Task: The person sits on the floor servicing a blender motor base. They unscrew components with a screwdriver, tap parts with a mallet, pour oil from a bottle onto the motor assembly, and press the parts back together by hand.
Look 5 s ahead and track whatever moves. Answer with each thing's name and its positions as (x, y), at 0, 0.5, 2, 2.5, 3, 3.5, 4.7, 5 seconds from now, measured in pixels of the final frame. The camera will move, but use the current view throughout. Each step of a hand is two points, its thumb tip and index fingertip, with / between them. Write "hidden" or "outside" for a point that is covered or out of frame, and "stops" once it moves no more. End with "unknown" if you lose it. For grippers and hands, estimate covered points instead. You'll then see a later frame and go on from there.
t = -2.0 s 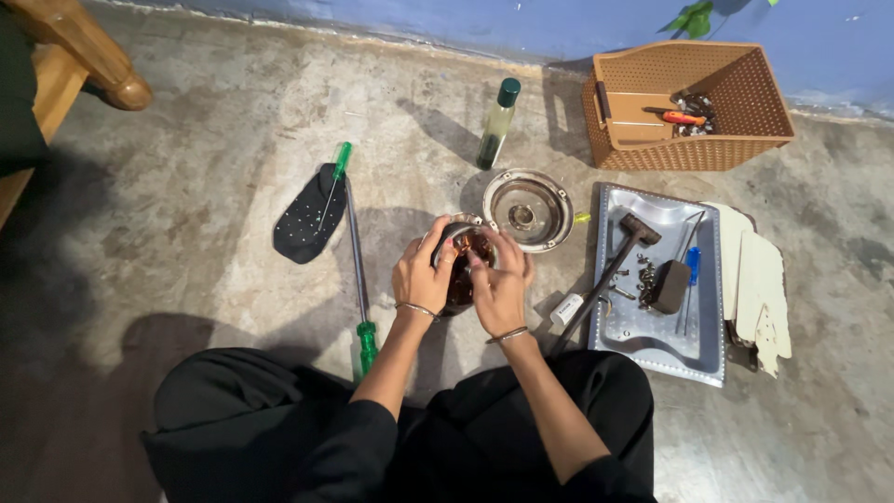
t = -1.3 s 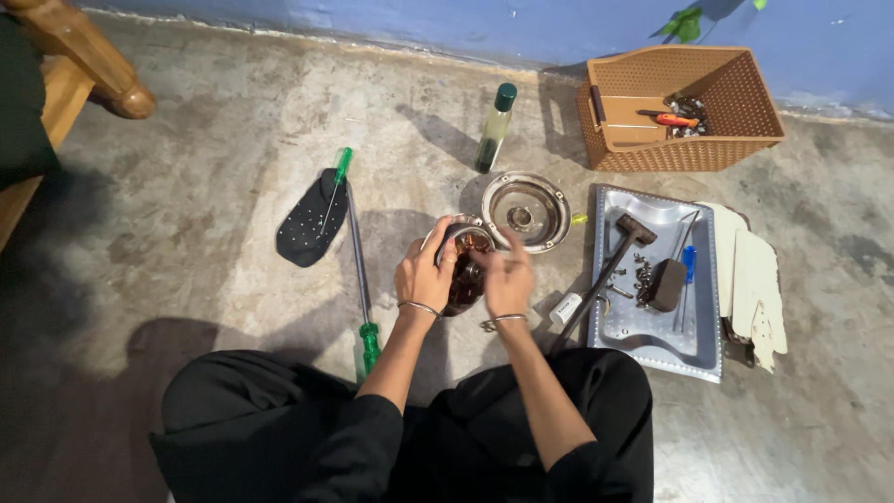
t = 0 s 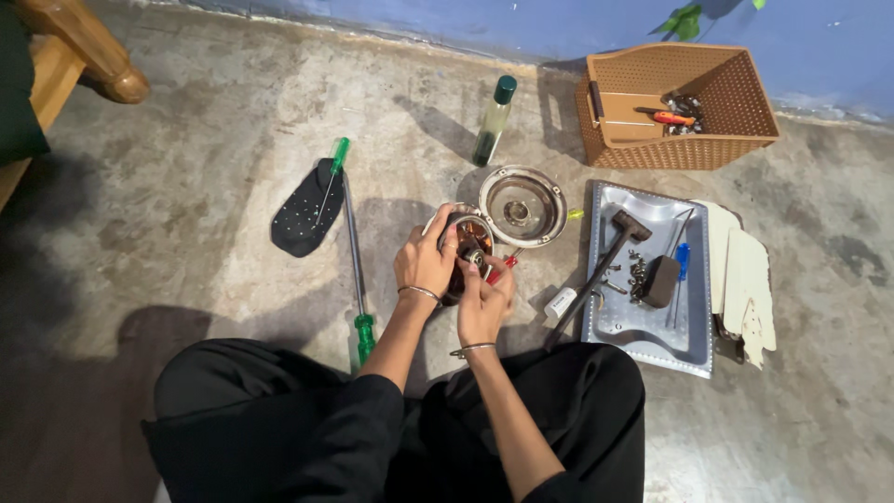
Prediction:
right hand: (473, 272)/(464, 265) (474, 263)/(487, 265) (481, 245)/(480, 249) (465, 284)/(458, 270) (490, 296)/(472, 264) (489, 299)/(481, 251) (493, 258)/(485, 253) (493, 260)/(477, 240)

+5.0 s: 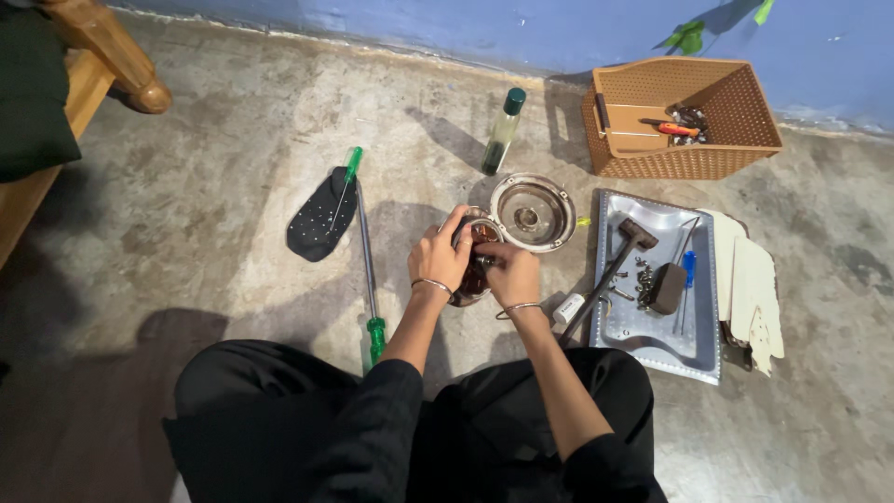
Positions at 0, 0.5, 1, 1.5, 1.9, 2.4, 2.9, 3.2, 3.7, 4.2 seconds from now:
round motor assembly with copper windings: (474, 258) (473, 260) (472, 260) (467, 254) (467, 259) (461, 250) (428, 237) (436, 240) (443, 250) (453, 252)
left hand: (468, 229)/(464, 204) (454, 224)/(461, 205) (450, 224)/(459, 206) (447, 213)/(459, 212) (446, 226)/(461, 222) (429, 216)/(443, 214) (390, 202)/(410, 201) (402, 206)/(414, 202) (425, 211)/(436, 208) (429, 216)/(440, 213)
right hand: (500, 267)/(485, 248) (505, 261)/(498, 253) (504, 258)/(474, 220) (453, 268)/(488, 218) (448, 299)/(468, 220) (442, 280)/(497, 206) (441, 295)/(391, 229) (410, 251)/(470, 196) (479, 293)/(421, 239) (440, 290)/(484, 240)

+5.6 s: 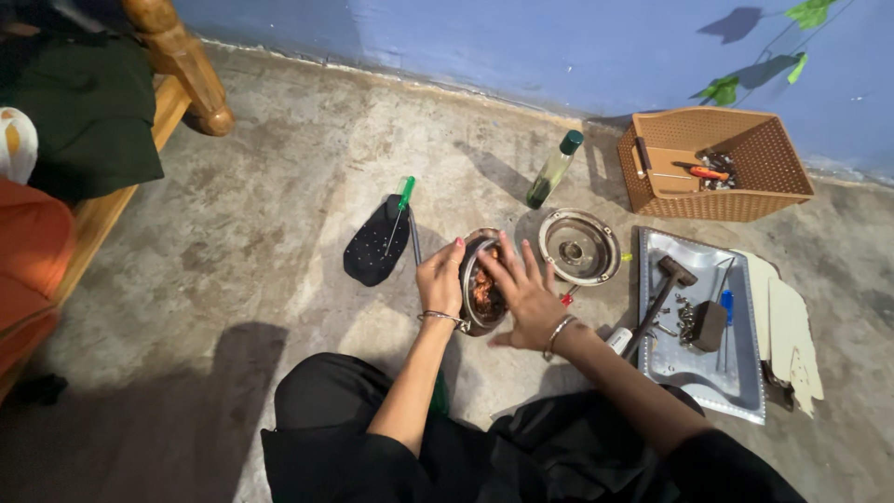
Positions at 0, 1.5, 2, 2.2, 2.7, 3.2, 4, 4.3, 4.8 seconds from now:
round motor assembly with copper windings: (483, 282) (477, 270) (466, 251) (466, 251) (466, 251) (432, 216) (447, 220) stops
oil bottle with dark green cap: (553, 170) (551, 195) (532, 252) (551, 273) (533, 244) (532, 282) (529, 248) (518, 239) (518, 234)
left hand: (458, 242)/(462, 242) (421, 229)/(443, 235) (531, 286)/(515, 227) (554, 301)/(549, 250) (553, 280)/(537, 250) (449, 238)/(430, 220) (440, 207)/(448, 209) (445, 207)/(442, 211) (429, 202)/(446, 208)
right hand: (498, 348)/(491, 259) (563, 168)/(569, 151) (546, 245)/(552, 222) (551, 244)/(571, 237) (560, 186)/(580, 196) (527, 251)/(532, 240) (514, 262)/(517, 227) (512, 257)/(508, 222) (506, 250)/(495, 214)

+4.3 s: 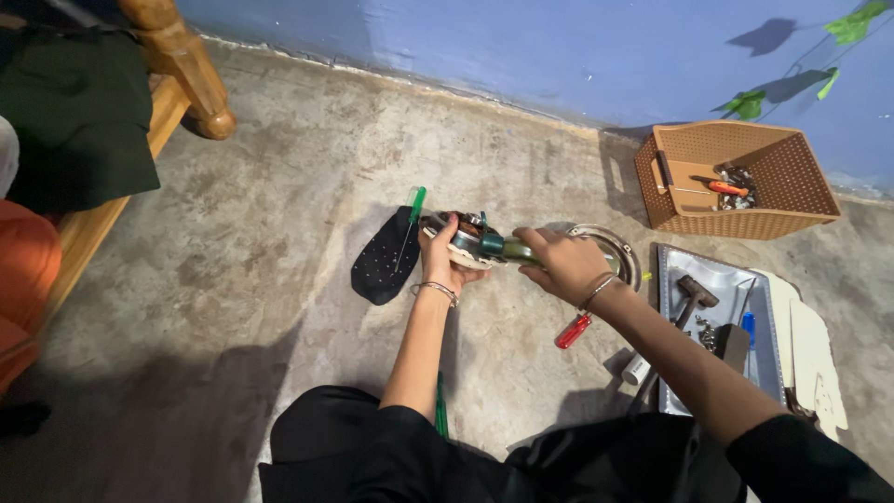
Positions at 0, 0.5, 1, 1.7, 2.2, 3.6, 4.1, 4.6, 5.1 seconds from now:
round motor assembly with copper windings: (460, 240) (460, 240) (463, 242) (470, 244) (479, 249) (518, 239) (522, 242) (513, 233) (503, 222)
oil bottle with dark green cap: (531, 253) (531, 248) (532, 235) (526, 224) (543, 226) (603, 161) (618, 151) (633, 150) (643, 161)
left hand: (453, 216)/(449, 219) (437, 211)/(453, 216) (413, 220)/(458, 216) (429, 222)/(449, 221) (463, 247)/(454, 219) (472, 251)/(489, 201) (457, 245)/(485, 212) (441, 241)/(468, 208) (430, 235)/(455, 201)
right hand: (523, 271)/(519, 234) (518, 264)/(507, 226) (510, 251)/(495, 218) (511, 246)/(492, 213) (531, 251)/(505, 218) (580, 187)/(551, 160) (598, 179)/(564, 153) (611, 181)/(574, 154) (608, 190)/(579, 163)

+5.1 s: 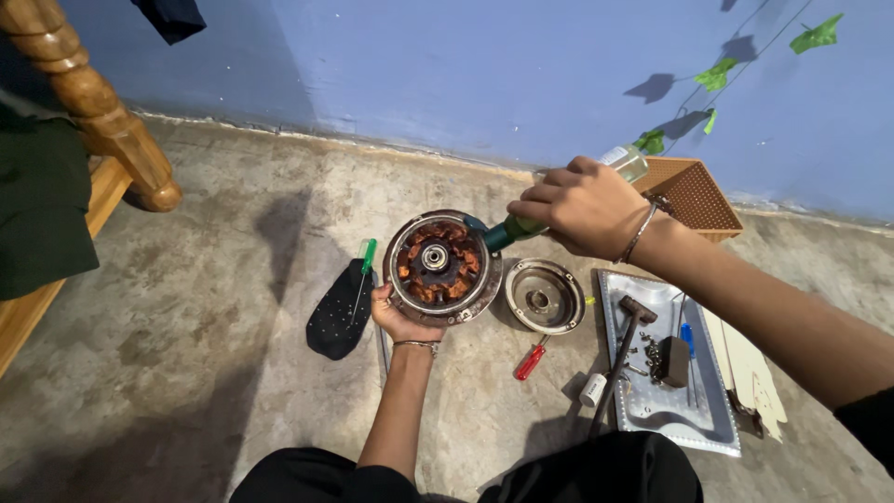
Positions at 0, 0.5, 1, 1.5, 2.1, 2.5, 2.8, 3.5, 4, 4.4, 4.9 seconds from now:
round motor assembly with copper windings: (443, 267) (436, 264) (442, 263) (447, 264) (432, 280) (428, 286) (426, 283) (452, 298) (478, 315) (490, 315) (493, 304)
oil bottle with dark green cap: (566, 200) (551, 217) (546, 219) (531, 215) (515, 227) (513, 218) stops
left hand: (387, 283)/(409, 248) (384, 281)/(408, 247) (394, 276)/(421, 242) (392, 279)/(419, 243) (379, 293)/(407, 256) (377, 297)/(402, 261) (375, 294)/(395, 260) (399, 249)/(443, 254) (422, 251)/(474, 261) (436, 253)/(488, 261) (433, 261)/(476, 251)
right hand: (543, 226)/(514, 205) (535, 244)/(502, 221) (531, 244)/(496, 222) (528, 243)/(530, 183) (503, 206)/(532, 182) (519, 221)/(542, 194) (489, 302)/(470, 284) (499, 354)/(470, 341) (479, 331)/(456, 317) (508, 284)/(481, 275) (548, 242)/(523, 257)

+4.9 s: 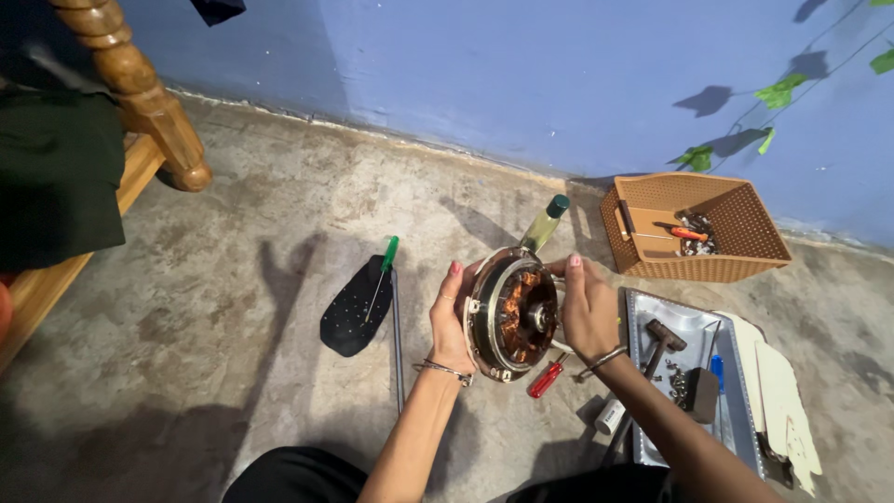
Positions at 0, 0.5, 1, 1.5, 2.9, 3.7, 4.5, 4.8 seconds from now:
round motor assembly with copper windings: (513, 313) (503, 303) (460, 281) (460, 291) (468, 307) (498, 316) (488, 309) (489, 309)
left hand: (454, 263)/(499, 256) (458, 278)/(480, 253) (417, 275)/(422, 248) (429, 284)/(424, 259) (425, 285)/(447, 264) (451, 281)/(477, 267) (441, 287)/(462, 277) (442, 283)/(475, 271)
right hand: (576, 255)/(547, 267) (551, 242)/(529, 253) (533, 275)/(503, 294) (499, 199)/(462, 215) (480, 363)/(438, 280) (488, 294)/(503, 303) (516, 334)/(524, 261) (527, 357)/(466, 345)

